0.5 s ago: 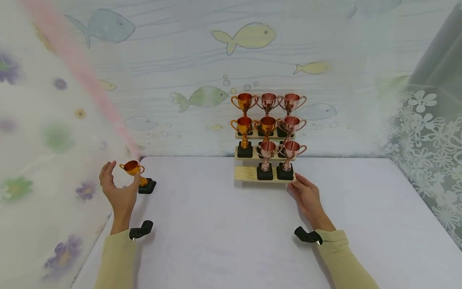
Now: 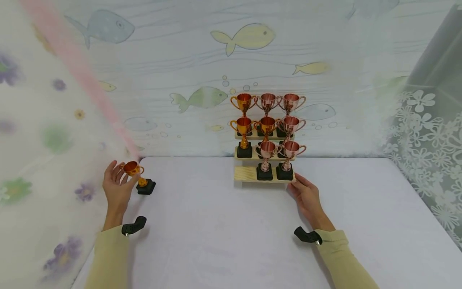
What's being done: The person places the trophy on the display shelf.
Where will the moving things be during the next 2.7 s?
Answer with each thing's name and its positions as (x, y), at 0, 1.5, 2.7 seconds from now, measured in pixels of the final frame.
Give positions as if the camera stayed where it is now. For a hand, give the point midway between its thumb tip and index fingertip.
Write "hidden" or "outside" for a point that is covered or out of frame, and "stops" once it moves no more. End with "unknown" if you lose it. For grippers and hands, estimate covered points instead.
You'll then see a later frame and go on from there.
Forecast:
small gold trophy with black base: (140, 177) (163, 187) (237, 166)
left hand: (126, 166) (155, 174) (234, 156)

